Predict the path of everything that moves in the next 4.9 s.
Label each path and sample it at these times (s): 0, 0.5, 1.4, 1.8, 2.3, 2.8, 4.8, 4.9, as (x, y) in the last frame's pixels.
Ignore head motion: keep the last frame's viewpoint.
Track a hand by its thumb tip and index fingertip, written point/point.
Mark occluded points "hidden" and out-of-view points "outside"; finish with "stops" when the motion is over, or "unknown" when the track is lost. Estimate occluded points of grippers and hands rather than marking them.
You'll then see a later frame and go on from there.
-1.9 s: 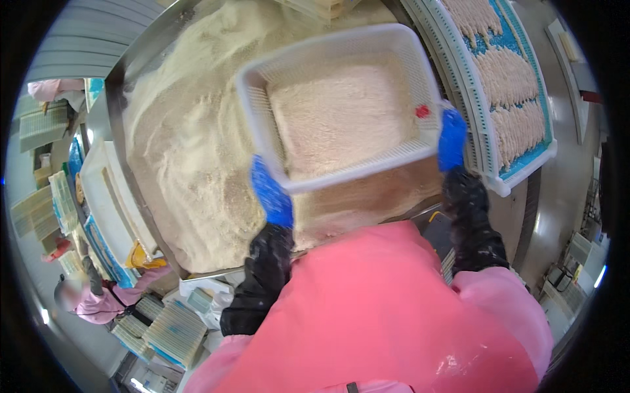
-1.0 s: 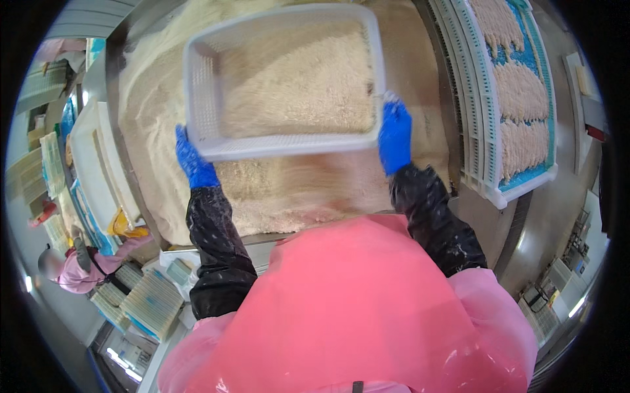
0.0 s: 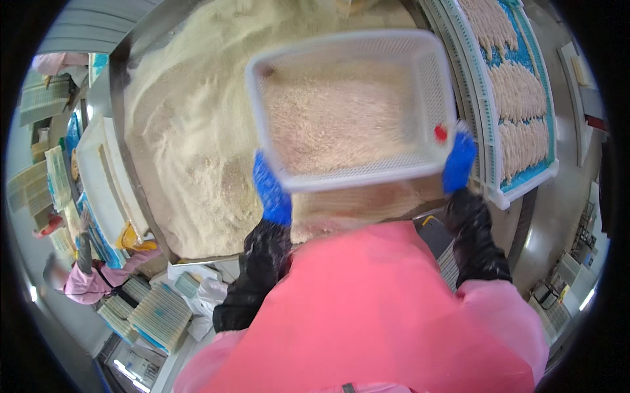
white perforated plastic basket with red tag: (351, 110) (320, 131) (328, 136) (331, 89) stops
left hand: (262, 162)/(255, 153) (251, 174)/(248, 170) (265, 168)/(262, 160) (271, 185)/(269, 173) (281, 193)/(284, 186) (273, 205)/(276, 206) (246, 178)/(233, 162) (218, 182)/(213, 170)
right hand: (455, 129)/(444, 122) (405, 151)/(407, 144) (393, 135)/(405, 132) (425, 170)/(428, 157) (384, 174)/(367, 173) (394, 182)/(383, 187) (388, 156)/(376, 147) (394, 168)/(382, 161)

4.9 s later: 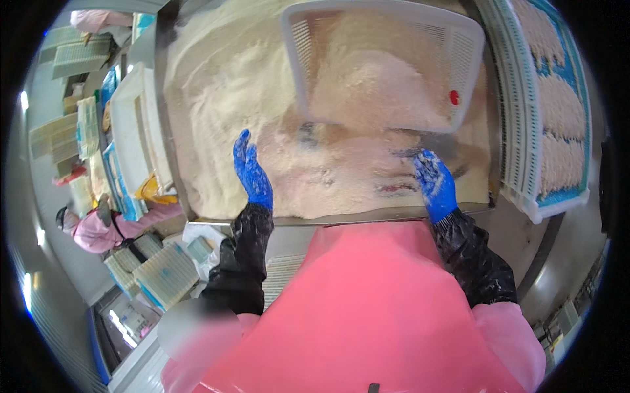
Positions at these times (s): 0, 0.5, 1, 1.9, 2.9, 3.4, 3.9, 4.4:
left hand: (253, 144)/(249, 132) (299, 166)/(302, 151) (308, 160)/(306, 147) (323, 101)/(326, 78) (280, 95)/(287, 94) (341, 125)/(339, 117) (302, 133)/(298, 116) (338, 139)/(335, 122)
right hand: (434, 159)/(423, 151) (354, 166)/(344, 161) (333, 155)/(316, 143) (404, 113)/(381, 92) (463, 104)/(456, 99) (358, 129)/(350, 128) (425, 139)/(416, 121) (377, 137)/(361, 127)

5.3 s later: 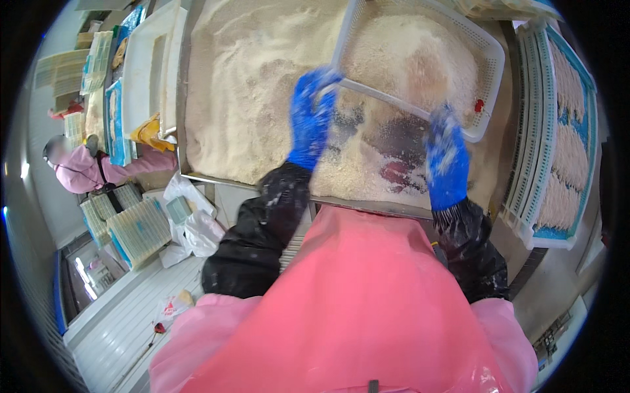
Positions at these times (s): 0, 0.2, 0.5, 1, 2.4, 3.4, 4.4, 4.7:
left hand: (340, 98)/(341, 82) (314, 155)/(308, 144) (342, 150)/(339, 142) (295, 98)/(296, 85) (342, 97)/(338, 79) (318, 141)/(318, 133) (355, 52)/(339, 32) (330, 41)/(335, 42)
right hand: (442, 128)/(436, 113) (404, 172)/(394, 171) (352, 159)/(344, 154) (426, 142)/(423, 126) (399, 104)/(382, 91) (345, 152)/(338, 146) (465, 95)/(472, 77) (486, 113)/(482, 105)

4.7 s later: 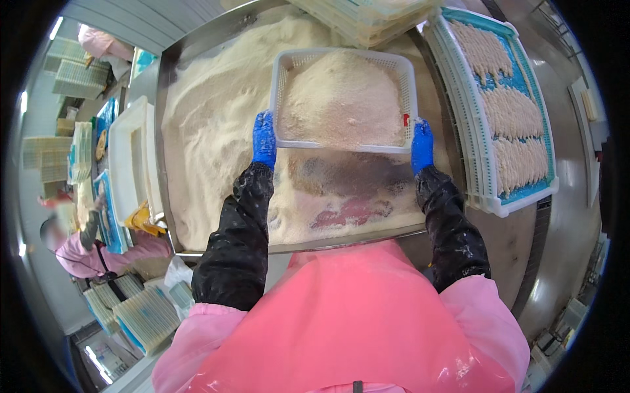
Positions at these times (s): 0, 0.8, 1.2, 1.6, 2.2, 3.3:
white perforated plastic basket with red tag: (344, 100) (339, 147) (340, 117) (339, 122) (339, 122) (345, 166)
left hand: (268, 114)/(273, 114) (257, 196)/(255, 187) (261, 161)/(265, 154) (305, 184)/(299, 178) (283, 153)/(271, 140) (259, 201)/(265, 192)
right hand: (419, 123)/(415, 118) (424, 148)/(419, 142) (423, 128)/(417, 123) (332, 185)/(325, 184) (365, 143)/(369, 124) (433, 185)/(428, 181)

